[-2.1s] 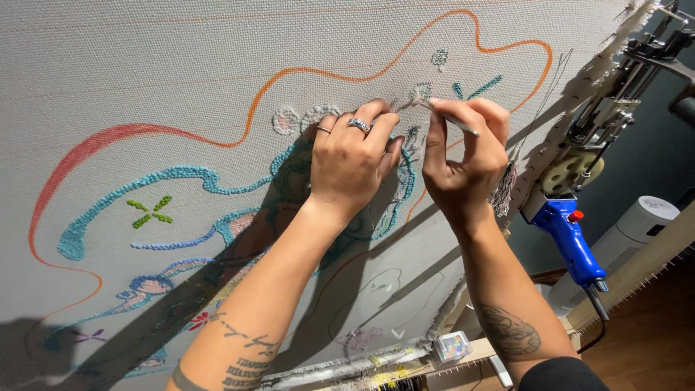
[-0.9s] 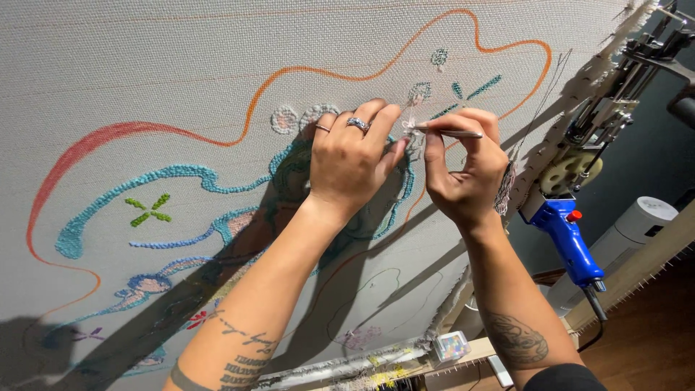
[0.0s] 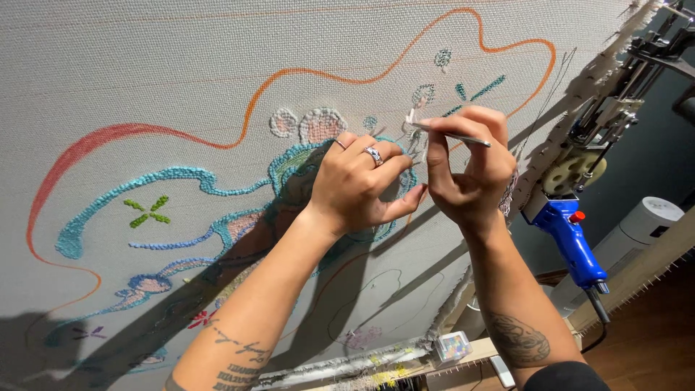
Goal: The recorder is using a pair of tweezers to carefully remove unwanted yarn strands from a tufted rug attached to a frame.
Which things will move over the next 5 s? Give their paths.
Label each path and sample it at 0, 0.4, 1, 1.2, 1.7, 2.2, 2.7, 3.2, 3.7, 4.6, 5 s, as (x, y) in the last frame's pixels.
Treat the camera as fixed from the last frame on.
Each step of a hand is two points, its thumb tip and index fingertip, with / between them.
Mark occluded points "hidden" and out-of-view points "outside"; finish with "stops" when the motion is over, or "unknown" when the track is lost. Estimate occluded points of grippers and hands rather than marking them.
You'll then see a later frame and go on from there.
metal tweezers: (454, 135) (447, 118) (448, 116) (445, 112) (447, 117) (449, 117) (460, 119) (495, 128) (458, 116) (499, 134) (467, 122)
left hand: (423, 183)/(405, 162) (410, 151)/(397, 142) (401, 146)/(395, 134) (400, 147)/(394, 135) (400, 148)/(394, 137) (402, 151)/(393, 141) (385, 175)/(393, 175) (381, 210)/(384, 190) (356, 218)/(340, 174) stops
right hand: (429, 123)/(429, 123) (434, 110)/(431, 103) (430, 111)/(431, 105) (426, 106)/(427, 101) (432, 110)/(433, 107) (434, 111)/(435, 108) (444, 112)/(445, 105) (480, 113)/(478, 110) (442, 107)/(441, 105) (477, 119)/(480, 116) (455, 121)/(440, 136)

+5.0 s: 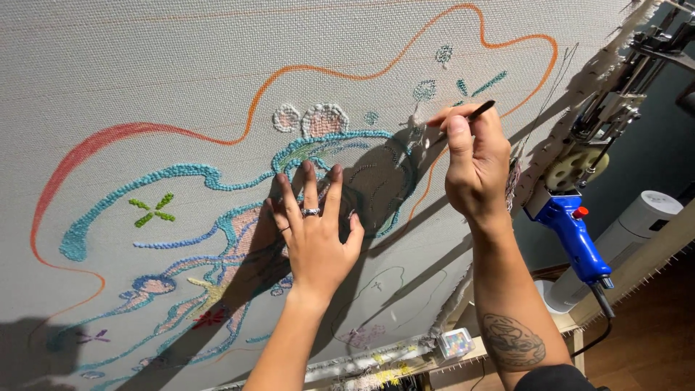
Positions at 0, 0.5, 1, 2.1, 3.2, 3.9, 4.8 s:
metal tweezers: (467, 116) (449, 125) (468, 160) (429, 203) (432, 216) (378, 172) (316, 165)
left hand: (355, 218)/(341, 168) (357, 221)/(343, 173) (362, 238)/(352, 197) (379, 229)/(372, 219) (376, 226)/(374, 220) (333, 206)/(317, 183) (313, 207)/(284, 158)
right hand: (455, 114)/(440, 131) (418, 125)/(438, 145) (426, 158)/(453, 178) (393, 205)/(415, 217) (426, 218)/(410, 216) (364, 167)/(365, 159) (296, 151)/(299, 149)

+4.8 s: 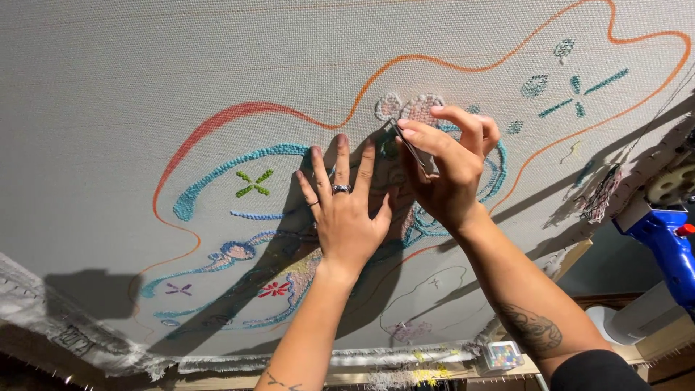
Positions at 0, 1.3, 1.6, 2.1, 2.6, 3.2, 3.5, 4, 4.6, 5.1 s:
metal tweezers: (414, 151) (413, 165) (410, 138) (432, 154) (427, 161) (421, 149) (422, 136) (443, 142) (427, 141) (437, 158)
left hand: (390, 194)/(372, 143) (392, 194)/(373, 144) (387, 197)/(371, 148) (390, 196)/(373, 145) (396, 194)/(374, 145) (391, 168)/(371, 138) (398, 149)/(376, 122) (396, 134)/(386, 113) (366, 138)/(362, 134) (390, 139)/(381, 116)
right hand: (396, 136)/(400, 134) (393, 151)/(396, 151) (398, 125)/(399, 123) (412, 149)/(418, 144) (407, 148)/(407, 149) (406, 140)/(406, 141) (406, 127)/(411, 125) (418, 134)/(431, 131) (406, 134)/(419, 128) (412, 150)/(422, 148)

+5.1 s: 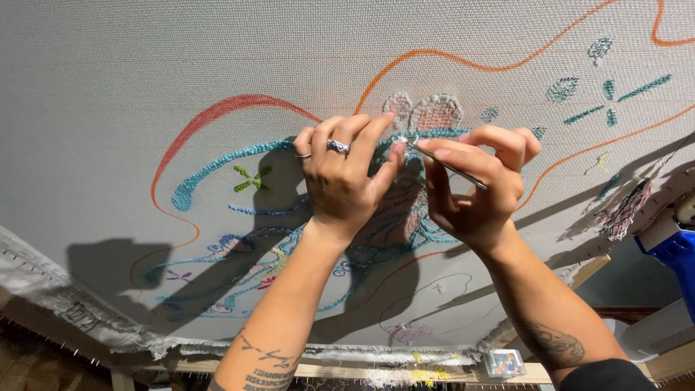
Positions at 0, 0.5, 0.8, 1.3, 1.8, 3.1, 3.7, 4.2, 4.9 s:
metal tweezers: (450, 166) (447, 153) (424, 150) (428, 172) (416, 145) (418, 135) (431, 160) (416, 130) (419, 139)
left hand: (401, 142)/(393, 116) (385, 124)/(378, 115) (389, 175)/(378, 156) (383, 163)/(375, 132) (380, 171)/(377, 139) (382, 174)/(378, 141) stops
right hand: (423, 156)/(435, 154) (422, 141)/(434, 138) (404, 135)/(407, 132) (407, 158)/(409, 158) (401, 135)/(403, 128) (405, 129)/(409, 119) (409, 143)/(412, 142) (400, 124)/(404, 115) (401, 124)/(402, 124)

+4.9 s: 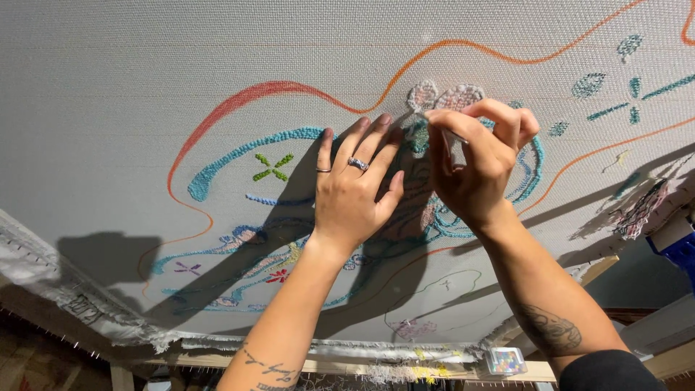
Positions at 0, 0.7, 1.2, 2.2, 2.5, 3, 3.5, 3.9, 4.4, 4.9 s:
metal tweezers: (447, 131) (446, 150) (448, 144) (450, 136) (441, 129) (442, 125) (446, 137) (439, 121) (440, 123) (445, 148)
right hand: (429, 116)/(430, 116) (427, 136)/(427, 135) (427, 128)/(427, 126) (433, 121)/(434, 122) (426, 116)/(426, 112) (424, 117)/(427, 110) (425, 122)/(430, 119) (424, 111)/(427, 104) (422, 113)/(429, 103) (422, 126)/(426, 125)

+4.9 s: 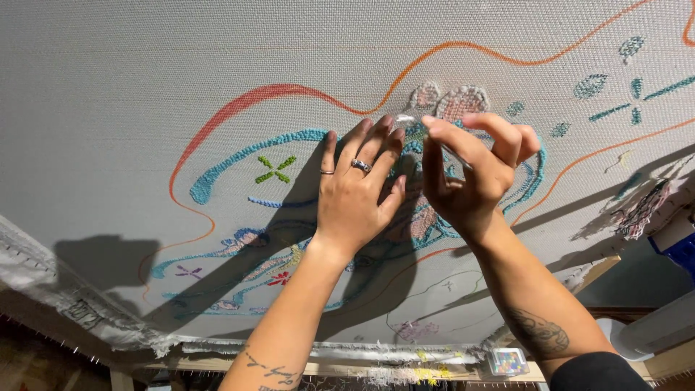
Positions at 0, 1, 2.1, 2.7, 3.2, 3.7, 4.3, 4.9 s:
metal tweezers: (448, 150) (441, 124) (448, 123) (454, 131) (458, 130) (445, 115) (440, 125) (443, 125)
left hand: (405, 177)/(404, 135) (404, 178)/(400, 147) (405, 179)/(400, 144) (404, 178)/(404, 136) (404, 183)/(404, 136) (408, 198)/(400, 149) (407, 205)/(401, 147) (414, 204)/(400, 149)
right hand: (425, 129)/(429, 128) (422, 110)/(426, 107) (428, 111)/(435, 104) (429, 117)/(440, 114) (445, 110)/(443, 109) (426, 101)/(431, 95) (424, 104)/(422, 104) (427, 107)/(426, 101)

